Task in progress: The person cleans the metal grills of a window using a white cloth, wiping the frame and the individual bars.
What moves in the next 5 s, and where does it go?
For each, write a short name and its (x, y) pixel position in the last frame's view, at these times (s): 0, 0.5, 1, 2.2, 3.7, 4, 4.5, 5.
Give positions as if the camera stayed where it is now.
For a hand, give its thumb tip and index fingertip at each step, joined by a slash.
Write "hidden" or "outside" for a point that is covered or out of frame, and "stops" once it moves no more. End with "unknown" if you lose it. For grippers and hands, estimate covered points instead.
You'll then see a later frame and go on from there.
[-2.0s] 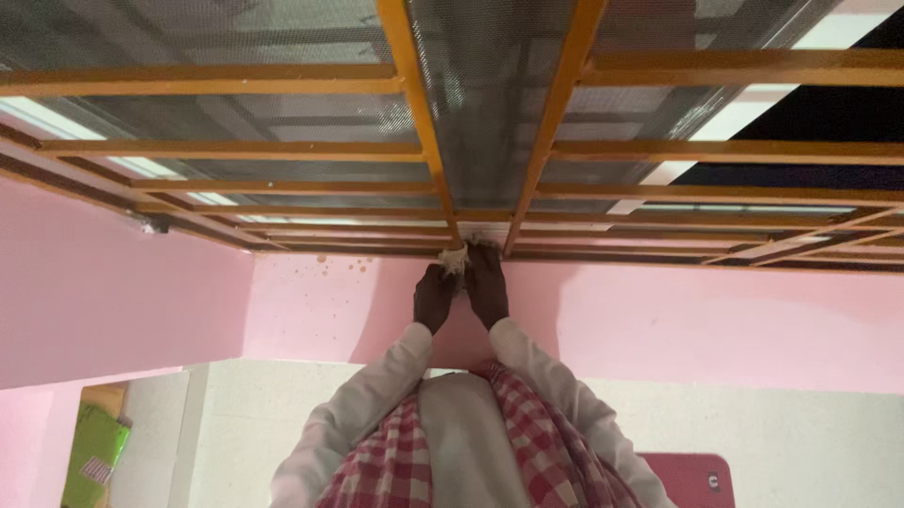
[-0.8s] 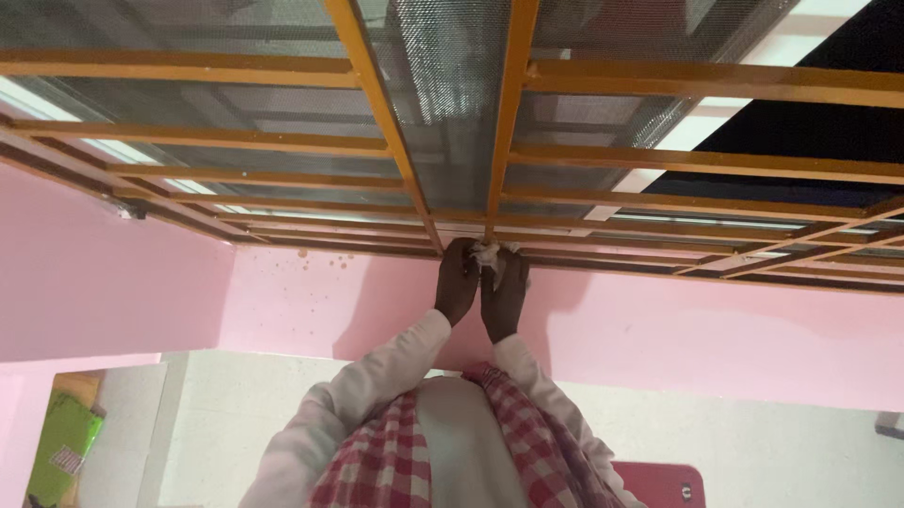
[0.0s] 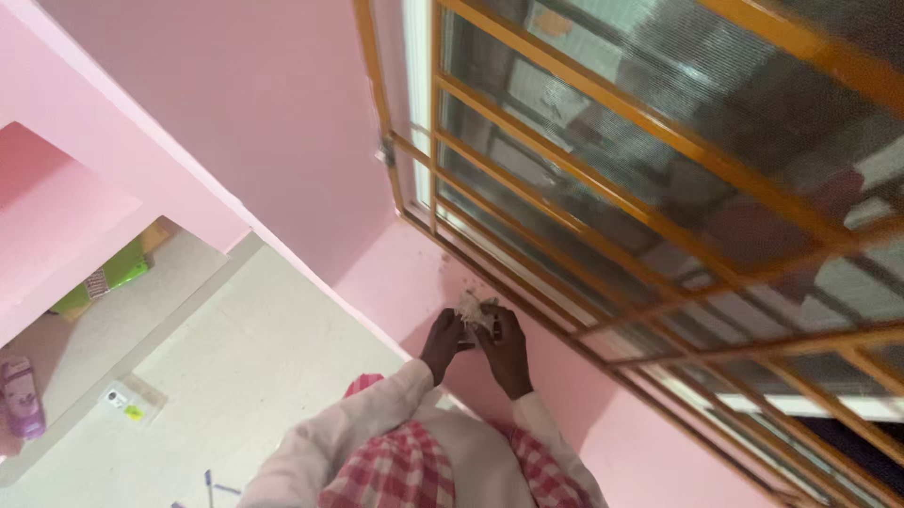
frayed white cloth: (476, 313) (386, 164) (404, 204) (411, 220) (616, 372) (657, 371) (648, 374) (669, 379)
left hand: (460, 315)/(468, 318) (369, 187)/(357, 151) (396, 232)/(386, 203) (411, 233)/(406, 210) (614, 371)/(614, 359) (631, 368)/(641, 335) (623, 371)/(630, 343) (654, 396)/(655, 362)
right hand: (476, 328)/(483, 311) (387, 203)/(404, 177) (404, 247)/(409, 234) (413, 238)/(413, 220) (628, 393)/(639, 378) (668, 399)/(683, 380) (663, 409)/(683, 390) (683, 406)/(711, 380)

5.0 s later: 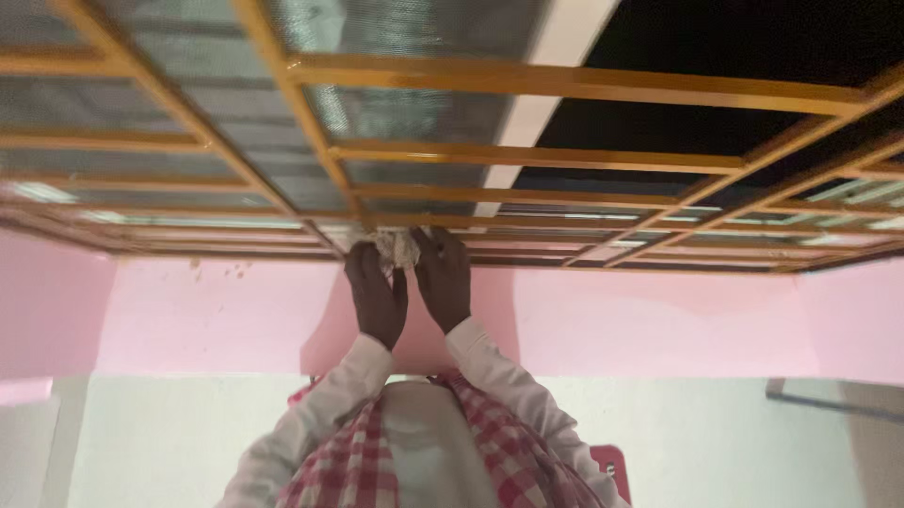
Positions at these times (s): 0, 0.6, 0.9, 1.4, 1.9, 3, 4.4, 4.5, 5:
frayed white cloth: (394, 248) (552, 246) (573, 246) (456, 246) (405, 258) (580, 264) (566, 267) (562, 266) (525, 271)
left hand: (399, 269)/(373, 242) (527, 255)/(535, 224) (550, 246)/(568, 221) (420, 262)/(440, 230) (380, 288)/(392, 264) (569, 265)/(574, 246) (544, 282)/(549, 262) (543, 283)/(549, 258) (490, 280)/(493, 257)
right hand: (422, 262)/(418, 227) (561, 260)/(577, 230) (571, 263)/(597, 235) (446, 271)/(464, 249) (408, 289)/(419, 257) (580, 275)/(593, 263) (570, 280)/(581, 252) (565, 277)/(579, 252) (509, 278)/(526, 258)

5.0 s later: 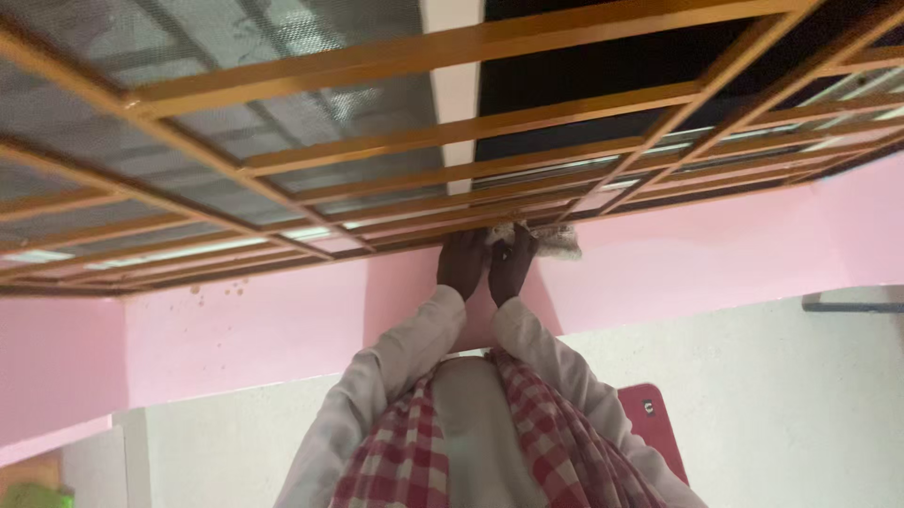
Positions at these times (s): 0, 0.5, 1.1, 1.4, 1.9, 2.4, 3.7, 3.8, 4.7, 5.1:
frayed white cloth: (517, 237) (382, 264) (358, 248) (307, 221) (338, 232) (307, 179) (591, 149) (590, 182) (733, 141) (642, 162)
left hand: (483, 254)/(482, 229) (365, 289)/(358, 269) (343, 250)/(337, 234) (302, 243)/(275, 225) (323, 234)/(296, 196) (301, 186)/(194, 145) (605, 197)/(615, 182) (594, 219)/(600, 205) (700, 163)/(701, 136) (654, 212)/(669, 185)
right hand: (503, 247)/(515, 224) (384, 273)/(389, 249) (362, 260)/(376, 239) (320, 239)/(333, 211) (347, 249)/(355, 228) (335, 201)/(342, 171) (624, 160)/(626, 120) (623, 186)/(641, 145) (734, 166)/(769, 147) (644, 209)/(652, 190)

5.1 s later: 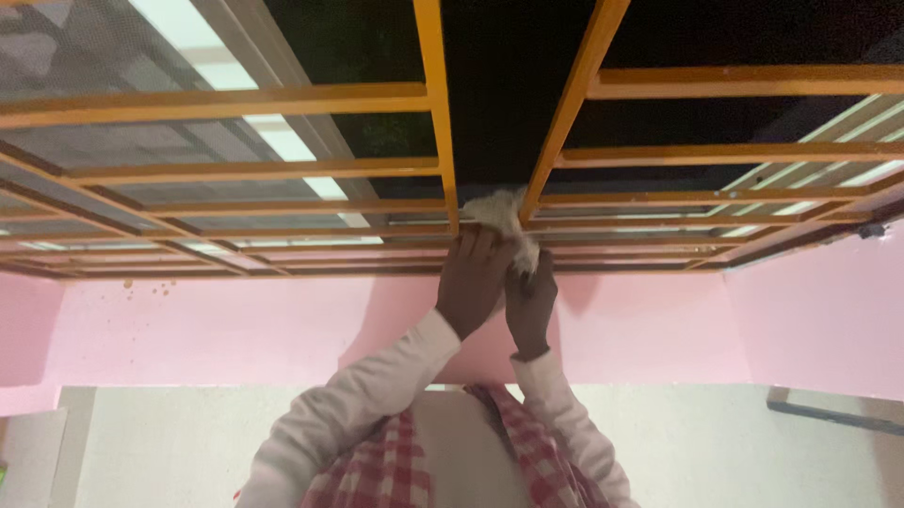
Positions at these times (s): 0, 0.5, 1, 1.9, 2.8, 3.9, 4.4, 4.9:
frayed white cloth: (506, 223) (504, 235) (508, 263) (508, 261) (409, 286) (534, 288) (651, 282) (681, 276)
left hand: (504, 270)/(513, 246) (495, 265)/(500, 237) (486, 260)/(484, 243) (496, 264)/(496, 246) (398, 303)/(400, 291) (519, 299)/(511, 291) (643, 286)/(645, 292) (664, 290)/(661, 296)
right hand: (514, 266)/(525, 250) (503, 276)/(520, 247) (519, 284)/(537, 267) (510, 274)/(522, 261) (419, 294)/(419, 280) (558, 290)/(565, 280) (671, 288)/(680, 279) (696, 285)/(714, 275)

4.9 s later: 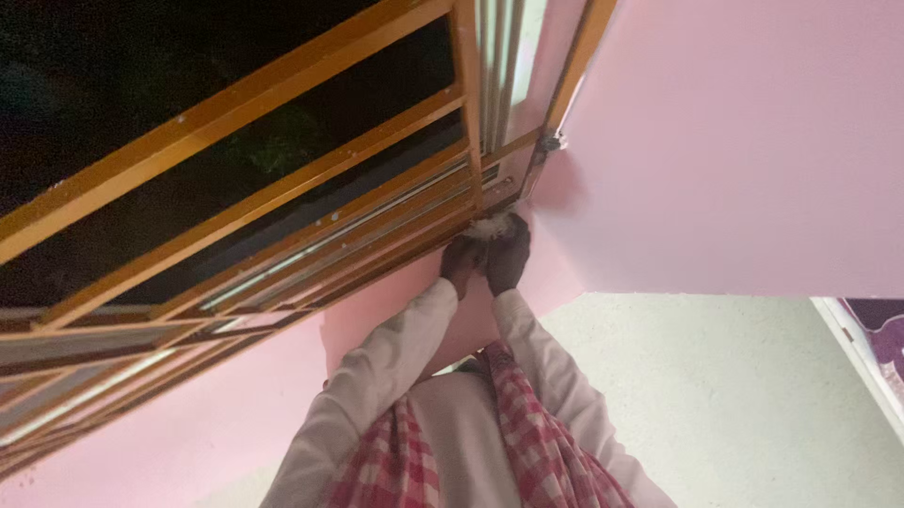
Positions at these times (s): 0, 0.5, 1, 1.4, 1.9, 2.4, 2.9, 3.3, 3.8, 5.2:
frayed white cloth: (487, 229) (431, 269) (505, 211) (509, 211) (468, 238) (476, 220) (476, 214) (465, 235) (409, 235) (440, 239)
left hand: (482, 247)/(483, 253) (409, 280)/(413, 273) (489, 270)/(497, 252) (392, 326)/(405, 316) (357, 358)/(374, 347) (382, 341)/(396, 331) (383, 327)/(391, 310) (281, 340)/(272, 326) (234, 346)/(210, 328) (247, 324)/(252, 318)
right hand: (499, 234)/(511, 216) (448, 257)/(454, 244) (534, 203)/(540, 187) (531, 201)/(535, 192) (496, 232)/(507, 216) (493, 215)/(513, 176) (478, 223)/(502, 189) (486, 243)/(494, 211) (425, 234)/(443, 204) (449, 249)/(449, 227)

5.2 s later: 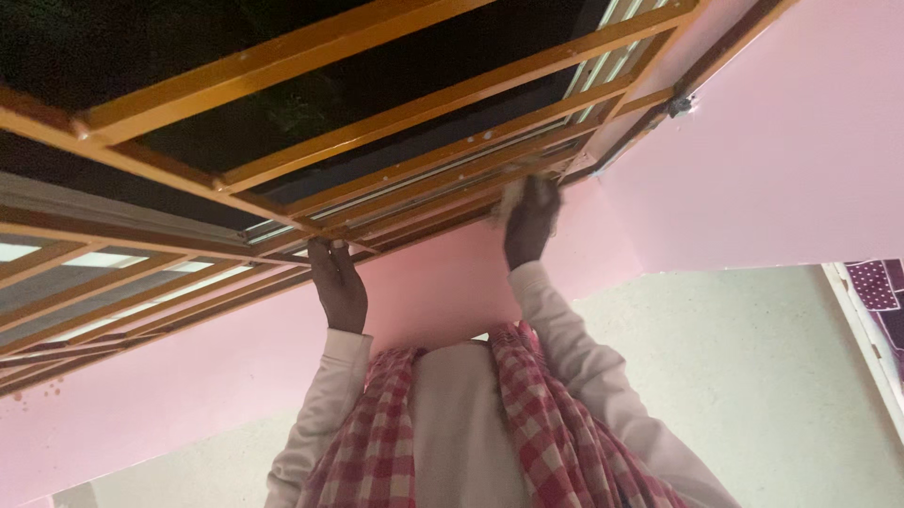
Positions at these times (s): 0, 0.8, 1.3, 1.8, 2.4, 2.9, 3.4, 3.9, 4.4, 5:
frayed white cloth: (516, 195) (509, 210) (546, 182) (574, 170) (421, 254) (365, 234) (346, 254) (291, 241) (300, 202) (521, 147)
left hand: (337, 243)/(339, 239) (344, 240)/(339, 234) (344, 238)/(338, 236) (344, 236)/(338, 234) (347, 237)/(339, 229) (370, 280)/(361, 255) (362, 289)/(336, 258) (343, 265)/(311, 243) (335, 238)/(294, 202) (503, 195)/(503, 139)
right hand: (523, 206)/(527, 184) (538, 194)/(534, 171) (561, 186)/(576, 164) (577, 182)/(594, 164) (437, 254)/(446, 232) (366, 250)/(368, 236) (364, 276)/(347, 254) (306, 249)/(276, 232) (326, 223)/(306, 196) (522, 155)/(558, 119)

